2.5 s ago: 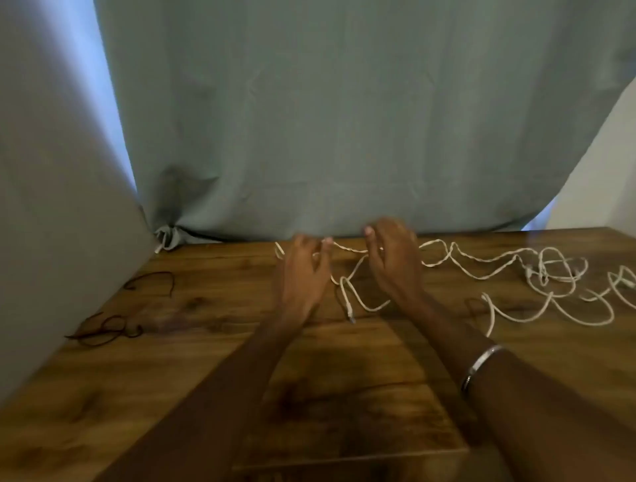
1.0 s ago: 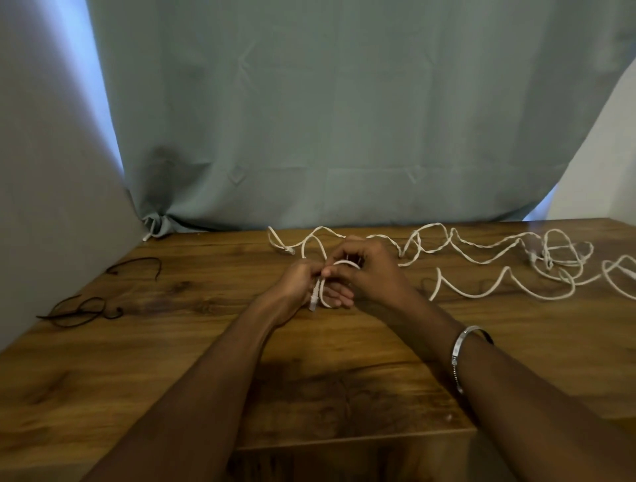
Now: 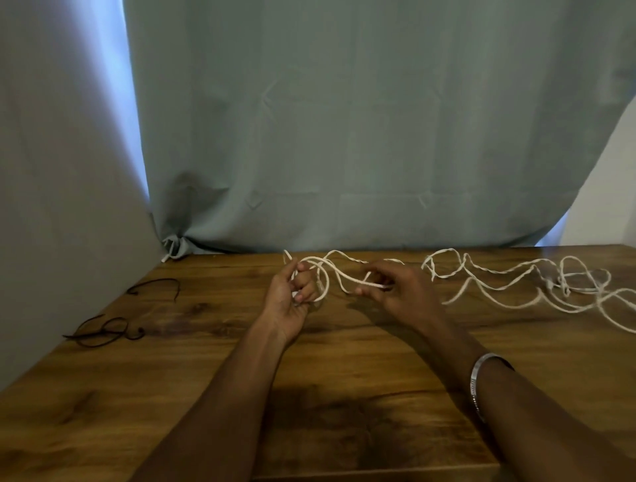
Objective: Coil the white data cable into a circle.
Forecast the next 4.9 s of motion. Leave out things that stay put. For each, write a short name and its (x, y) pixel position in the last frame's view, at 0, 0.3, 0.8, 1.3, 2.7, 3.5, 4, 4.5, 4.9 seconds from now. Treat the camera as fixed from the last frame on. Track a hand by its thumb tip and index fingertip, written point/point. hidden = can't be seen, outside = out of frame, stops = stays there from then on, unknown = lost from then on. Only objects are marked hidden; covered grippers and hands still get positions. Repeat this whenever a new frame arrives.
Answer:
white data cable: (363, 282) (341, 293) (361, 296) (366, 320) (364, 308) (355, 293) (329, 302) (356, 328) (364, 317)
left hand: (300, 260)/(303, 271) (297, 256)/(311, 265) (354, 284)/(366, 307) (351, 257)/(381, 284) (343, 265)/(340, 286) (327, 267)/(331, 277) (295, 262)/(310, 275) (352, 285)/(360, 302) (357, 275)/(362, 294)
right hand: (357, 289)/(357, 271) (351, 292)/(346, 286) (342, 314)/(362, 285) (345, 297)/(340, 291) (357, 276)/(351, 273) (358, 279)/(359, 275) (356, 299)/(351, 300) (349, 291)/(359, 270) (352, 284)/(342, 284)

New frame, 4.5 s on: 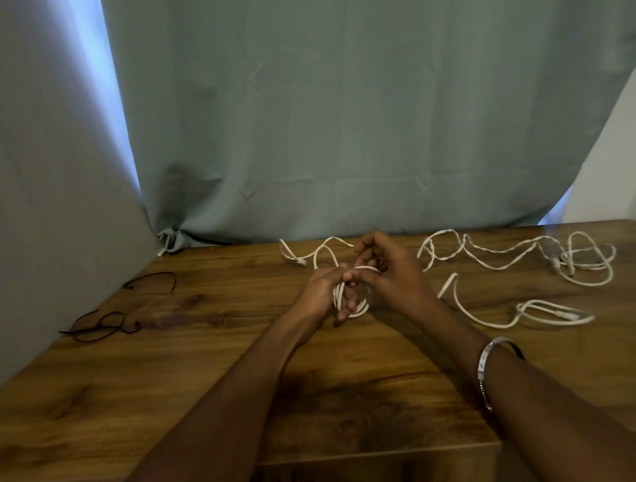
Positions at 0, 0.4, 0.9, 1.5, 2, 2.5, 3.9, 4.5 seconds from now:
white data cable: (354, 312) (361, 301) (355, 303) (357, 291) (317, 269) (341, 288) (302, 254) (334, 286)
left hand: (349, 269)/(358, 286) (353, 259)/(360, 278) (341, 259)/(350, 276) (335, 256)/(344, 267) (287, 243)/(298, 252) (343, 266)/(355, 282) (269, 241)/(277, 248) (334, 258)/(350, 279)
right hand: (346, 275)/(355, 253) (349, 268)/(339, 268) (351, 268)/(338, 273) (354, 267)/(346, 258) (364, 275)/(344, 275) (345, 273)/(356, 261) (356, 277)/(351, 272) (341, 281)/(350, 270)

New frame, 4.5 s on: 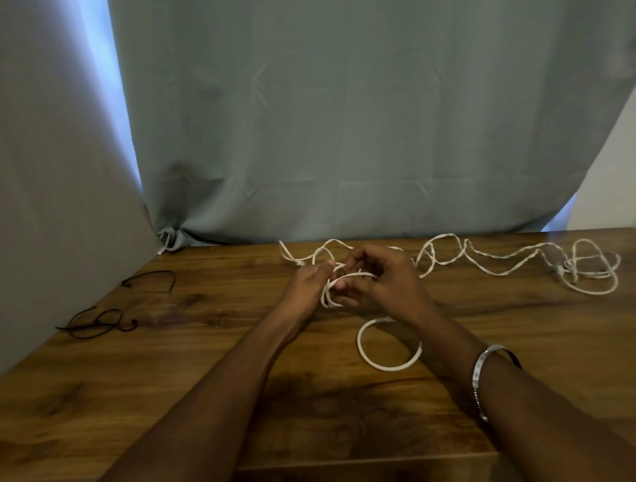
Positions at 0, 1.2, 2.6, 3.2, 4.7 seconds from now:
white data cable: (332, 288) (355, 302) (328, 266) (342, 279) (337, 291)
left hand: (333, 260)/(348, 282) (335, 256)/(334, 273) (299, 240)/(316, 256) (336, 258)/(348, 280) (335, 267)/(340, 277)
right hand: (338, 283)/(348, 273) (340, 269)/(341, 246) (359, 259)/(343, 274) (354, 246)/(353, 243) (343, 294)/(335, 272)

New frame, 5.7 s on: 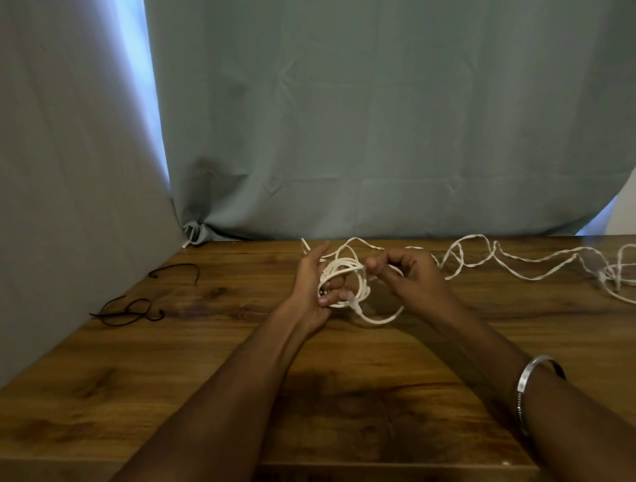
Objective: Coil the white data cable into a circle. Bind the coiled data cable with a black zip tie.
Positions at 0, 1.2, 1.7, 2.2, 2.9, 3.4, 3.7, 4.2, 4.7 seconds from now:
white data cable: (348, 282) (375, 286) (353, 260) (354, 250) (357, 269) (360, 265) (361, 273) (299, 260) (96, 259)
left hand: (334, 243)/(344, 271) (364, 251)/(363, 270) (330, 239)/(336, 253) (335, 239)/(349, 256) (325, 235)/(344, 262) (349, 244)/(359, 268) (352, 246)/(356, 275) (289, 240)/(294, 273) (63, 252)/(97, 277)
right hand: (365, 263)/(363, 272) (376, 265)/(381, 251) (357, 286)/(362, 247) (350, 289)/(352, 282) (357, 271)/(350, 264) (371, 263)/(368, 259) (372, 267)/(369, 262) (347, 283)/(345, 276) (236, 310)/(229, 299)

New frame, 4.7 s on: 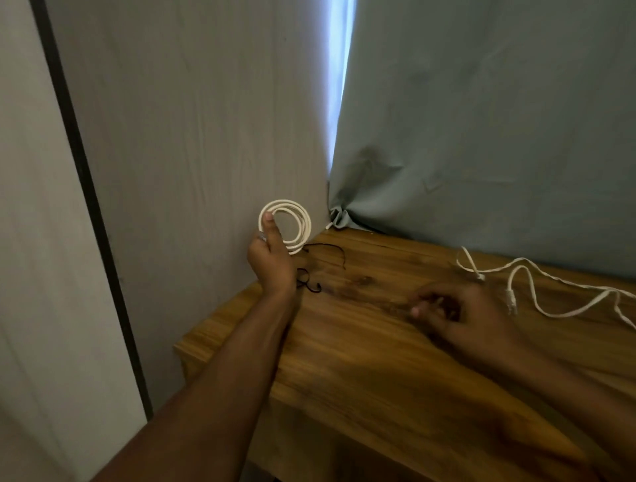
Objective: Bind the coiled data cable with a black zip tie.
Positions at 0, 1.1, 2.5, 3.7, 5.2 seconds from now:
white data cable: (285, 227) (339, 242) (489, 280) (479, 275) (515, 302)
black zip tie: (305, 284) (463, 287) (514, 276) (510, 270) (552, 284)
left hand: (266, 216)/(283, 242) (327, 228)/(332, 239) (492, 259)/(480, 238) (481, 255)/(492, 253) (528, 277)/(537, 271)
right hand: (403, 306)/(397, 293) (479, 309)/(485, 329) (511, 280)/(515, 304) (498, 277)/(505, 276) (550, 262)/(556, 256)

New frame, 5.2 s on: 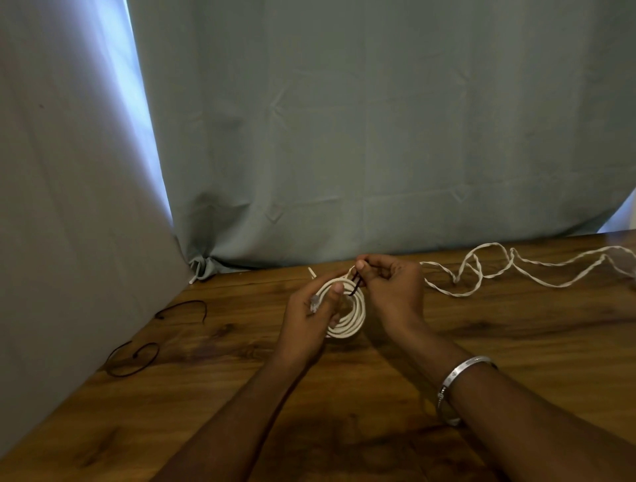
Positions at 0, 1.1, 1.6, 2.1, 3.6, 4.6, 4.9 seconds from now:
white data cable: (340, 308) (335, 320) (320, 314) (323, 314) (310, 299) (327, 324) (327, 322)
black zip tie: (357, 284) (341, 284) (327, 272) (335, 279) (334, 295) (336, 302) (333, 302)
left hand: (341, 283)/(349, 275) (337, 285)/(340, 292) (320, 281)/(322, 280) (326, 282)/(327, 285) (320, 289)/(324, 278) (335, 291)/(337, 277) (338, 291)/(336, 283)
right hand: (358, 263)/(356, 258) (340, 268)/(347, 256) (334, 272)/(334, 268) (342, 264)/(340, 264) (337, 281)/(332, 272) (337, 286)/(339, 282) (342, 285)/(336, 284)

